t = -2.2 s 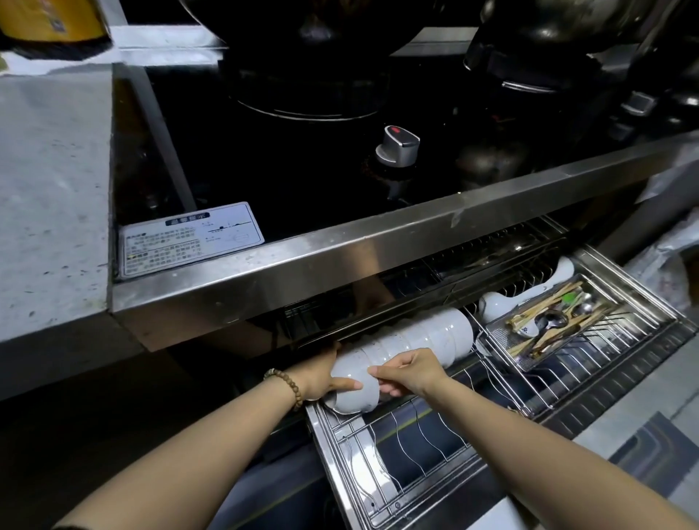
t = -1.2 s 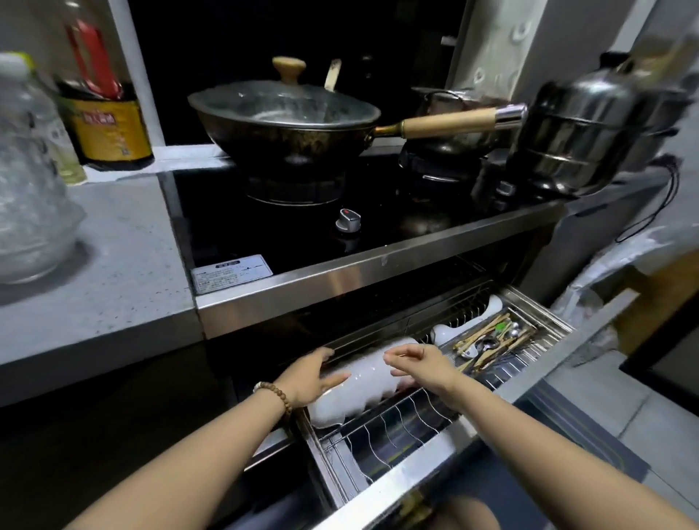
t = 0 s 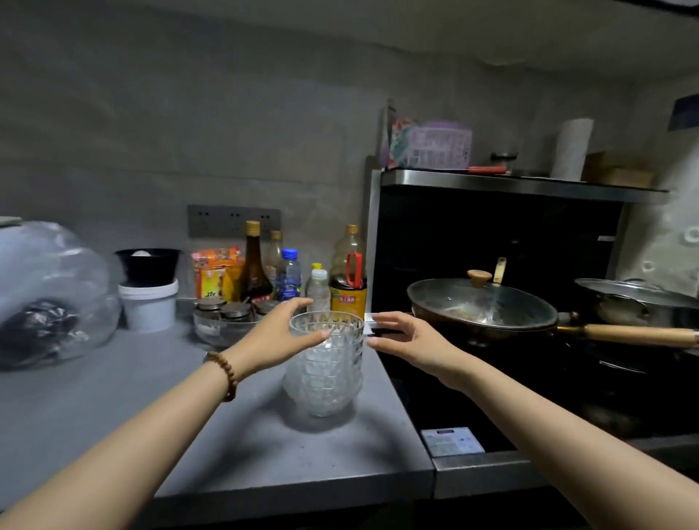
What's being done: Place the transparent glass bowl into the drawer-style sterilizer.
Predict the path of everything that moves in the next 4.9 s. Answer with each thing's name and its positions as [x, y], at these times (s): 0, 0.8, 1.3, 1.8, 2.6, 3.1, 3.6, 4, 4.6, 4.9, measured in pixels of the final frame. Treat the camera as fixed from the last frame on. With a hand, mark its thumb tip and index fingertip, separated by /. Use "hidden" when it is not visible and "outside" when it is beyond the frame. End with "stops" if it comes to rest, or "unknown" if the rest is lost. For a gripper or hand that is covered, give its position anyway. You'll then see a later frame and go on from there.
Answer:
cut-pattern glass bowl: [327, 334] [325, 320] [476, 356] outside outside outside outside outside stops
left hand: [331, 333]/[314, 296] [329, 324]/[305, 327] [461, 312]/[444, 308] [598, 497]/[585, 508] outside outside outside outside [466, 370]/[465, 339] [361, 332]/[360, 305]
right hand: [365, 341]/[367, 316] [342, 326]/[347, 326] [485, 343]/[469, 341] [610, 522]/[578, 501] outside outside outside outside [510, 376]/[497, 344] [402, 342]/[403, 315]

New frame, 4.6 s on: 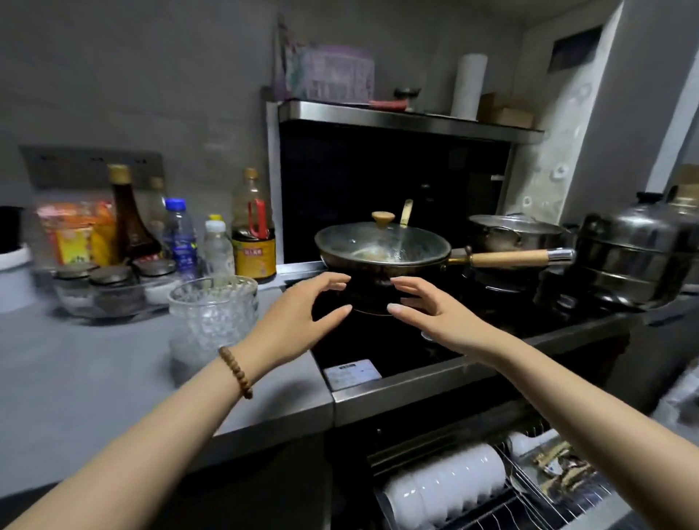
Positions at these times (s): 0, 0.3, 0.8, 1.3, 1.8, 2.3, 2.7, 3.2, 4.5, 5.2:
cut-pattern glass bowl: [214, 304] [214, 304] [218, 305] [215, 290] [347, 288] [482, 390] [485, 480] [472, 523] outside outside
left hand: [351, 307]/[352, 277] [244, 282]/[243, 253] [206, 310]/[203, 293] [207, 291]/[185, 297] [323, 247]/[318, 240] [467, 366]/[466, 364] [467, 450]/[459, 449] outside/[425, 484] outside/[422, 485] [434, 357]/[433, 328]
right hand: [389, 306]/[384, 278] [290, 287]/[295, 260] [224, 306]/[227, 285] [227, 295]/[235, 295] [344, 279]/[340, 284] [493, 368]/[476, 368] [488, 451]/[475, 452] [468, 494]/[463, 496] [460, 516]/[460, 522] [462, 358]/[453, 328]

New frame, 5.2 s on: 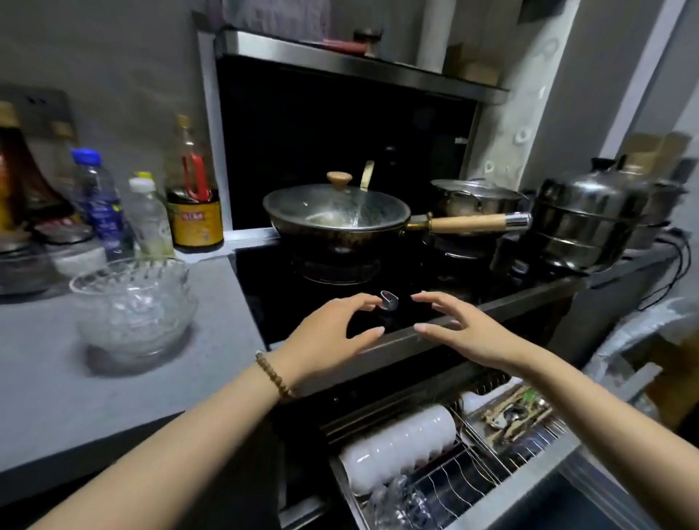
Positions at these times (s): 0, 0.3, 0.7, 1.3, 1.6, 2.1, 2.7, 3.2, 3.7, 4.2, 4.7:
cut-pattern glass bowl: [132, 295] [132, 295] [132, 295] [139, 291] [149, 263] [345, 273] [464, 415] [444, 451] [434, 486] [424, 493] [426, 492]
left hand: [384, 328]/[385, 298] [250, 265]/[250, 230] [121, 284]/[113, 257] [114, 296]/[97, 294] [127, 252]/[110, 257] [325, 243]/[320, 240] [460, 383]/[451, 367] [418, 451]/[404, 428] [420, 504]/[388, 443] stops
right hand: [414, 328]/[406, 297] [297, 285]/[293, 250] [176, 286]/[176, 254] [134, 301]/[143, 297] [151, 265]/[162, 269] [346, 252]/[337, 257] [463, 399]/[451, 397] [438, 431]/[434, 439] [428, 458]/[428, 463] [416, 476]/[414, 480] [419, 475]/[424, 476]

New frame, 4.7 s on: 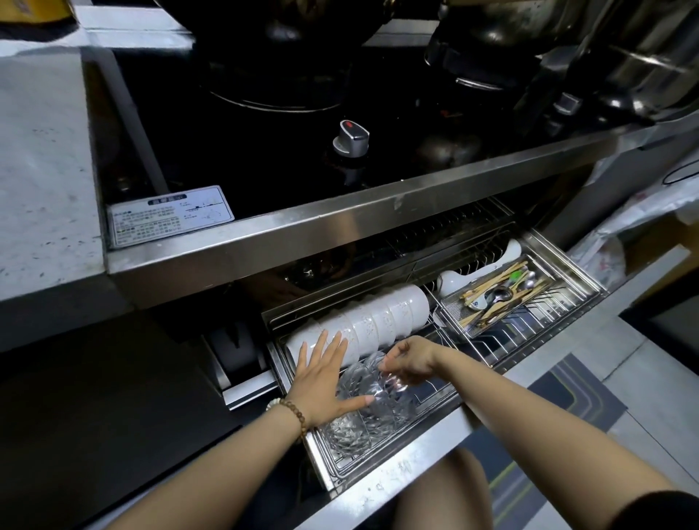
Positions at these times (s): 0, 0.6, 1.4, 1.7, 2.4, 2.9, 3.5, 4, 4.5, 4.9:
cut-pattern glass bowl: outside outside outside outside outside outside [473, 264] [436, 333] [424, 349] [414, 370]
left hand: [375, 398]/[346, 335] [407, 302]/[402, 245] outside outside outside unknown
right hand: [380, 368]/[386, 369] [461, 263]/[462, 229] outside outside outside outside [503, 235]/[469, 231] [444, 311]/[428, 309] [422, 326]/[415, 327] [403, 342]/[398, 353]

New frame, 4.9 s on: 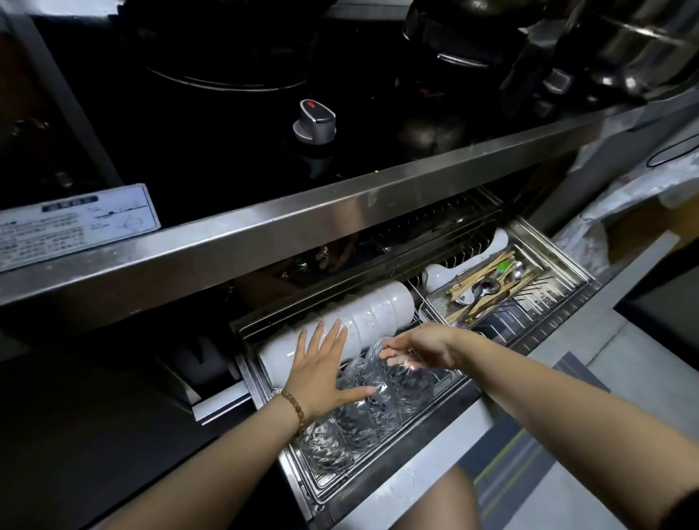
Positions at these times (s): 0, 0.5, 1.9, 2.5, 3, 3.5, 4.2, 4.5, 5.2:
cut-pattern glass bowl: outside outside outside outside outside outside hidden outside [454, 302]
left hand: [377, 391]/[346, 320] [377, 390]/[346, 320] [213, 75]/outside unknown
right hand: [386, 346]/[382, 357] [383, 355]/[377, 364] [343, 111]/[353, 16] unknown

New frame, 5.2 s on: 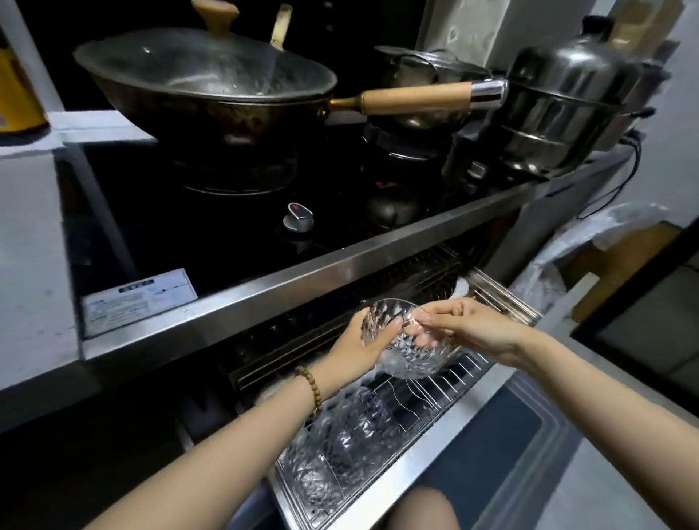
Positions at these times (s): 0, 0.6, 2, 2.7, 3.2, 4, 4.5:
cut-pattern glass bowl: [406, 339] [405, 388] [396, 404] hidden hidden hidden hidden
shallow clear glass bowl: outside outside outside outside outside outside [5, 74]
left hand: [405, 321]/[383, 308] [380, 419]/[362, 371] [376, 366]/[370, 338] outside outside outside outside/[38, 69]
right hand: [416, 317]/[400, 320] [400, 366]/[398, 374] [397, 322]/[401, 302] [50, 198]/[85, 129] outside outside [24, 18]/outside

